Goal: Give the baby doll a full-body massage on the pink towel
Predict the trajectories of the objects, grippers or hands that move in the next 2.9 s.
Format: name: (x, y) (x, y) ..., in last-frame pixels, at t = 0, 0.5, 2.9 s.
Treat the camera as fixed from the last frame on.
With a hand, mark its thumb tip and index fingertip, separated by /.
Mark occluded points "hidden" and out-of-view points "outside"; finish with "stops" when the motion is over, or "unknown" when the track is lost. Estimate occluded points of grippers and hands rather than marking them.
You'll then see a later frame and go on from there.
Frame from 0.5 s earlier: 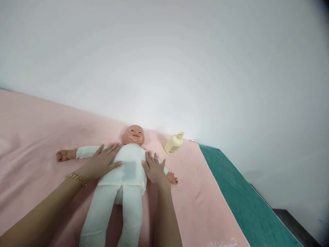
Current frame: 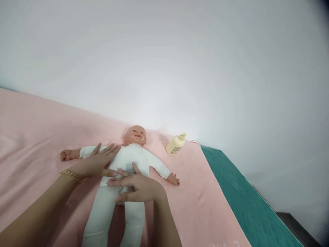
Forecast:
left hand: (115, 173)/(120, 150) (114, 175)/(120, 149) (82, 143)/(74, 142)
right hand: (113, 198)/(106, 180) (115, 194)/(111, 180) (176, 170)/(177, 159)

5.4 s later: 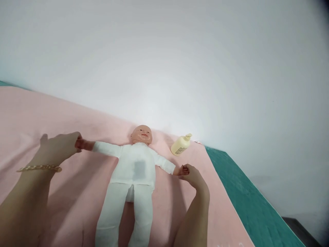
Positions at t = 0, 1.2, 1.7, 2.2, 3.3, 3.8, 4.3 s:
right hand: (181, 177)/(181, 171) (166, 167)/(162, 156) (180, 175)/(180, 171) (178, 164)/(181, 160) (150, 170)/(153, 159) (180, 171)/(179, 166) (182, 171)/(182, 163)

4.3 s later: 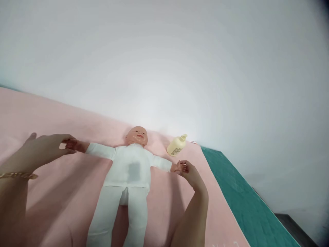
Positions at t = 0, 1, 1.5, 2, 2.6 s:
left hand: (78, 146)/(74, 145) (124, 168)/(131, 167) (78, 144)/(76, 143) unknown
right hand: (177, 171)/(178, 164) (142, 177)/(138, 163) (179, 179)/(178, 173) (178, 171)/(179, 167) (139, 181)/(136, 170)

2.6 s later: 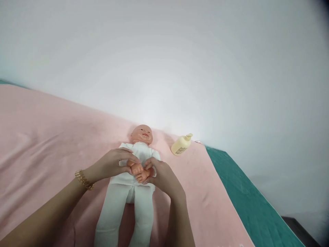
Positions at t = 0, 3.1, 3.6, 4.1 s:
right hand: (144, 181)/(142, 170) (183, 178)/(181, 174) (183, 168)/(183, 160) (149, 177)/(144, 175)

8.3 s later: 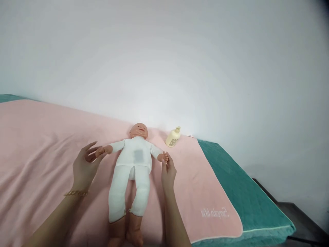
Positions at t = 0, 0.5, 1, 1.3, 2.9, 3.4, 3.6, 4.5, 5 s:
left hand: (105, 152)/(96, 142) (120, 124)/(117, 123) (126, 129)/(125, 130) (124, 127)/(124, 127) (106, 130)/(102, 129) (123, 124)/(121, 122) (125, 128)/(124, 129) (118, 128)/(116, 122) unknown
right hand: (163, 159)/(165, 152) (160, 131)/(161, 129) (156, 132)/(157, 132) (157, 132)/(158, 131) (167, 142)/(166, 139) (158, 128)/(158, 127) unknown

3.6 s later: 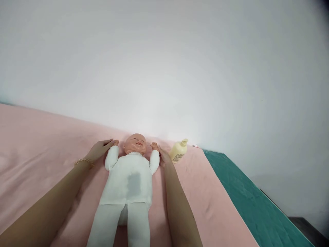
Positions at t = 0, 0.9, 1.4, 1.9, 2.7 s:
left hand: (118, 141)/(117, 141) (106, 147)/(105, 136) unknown

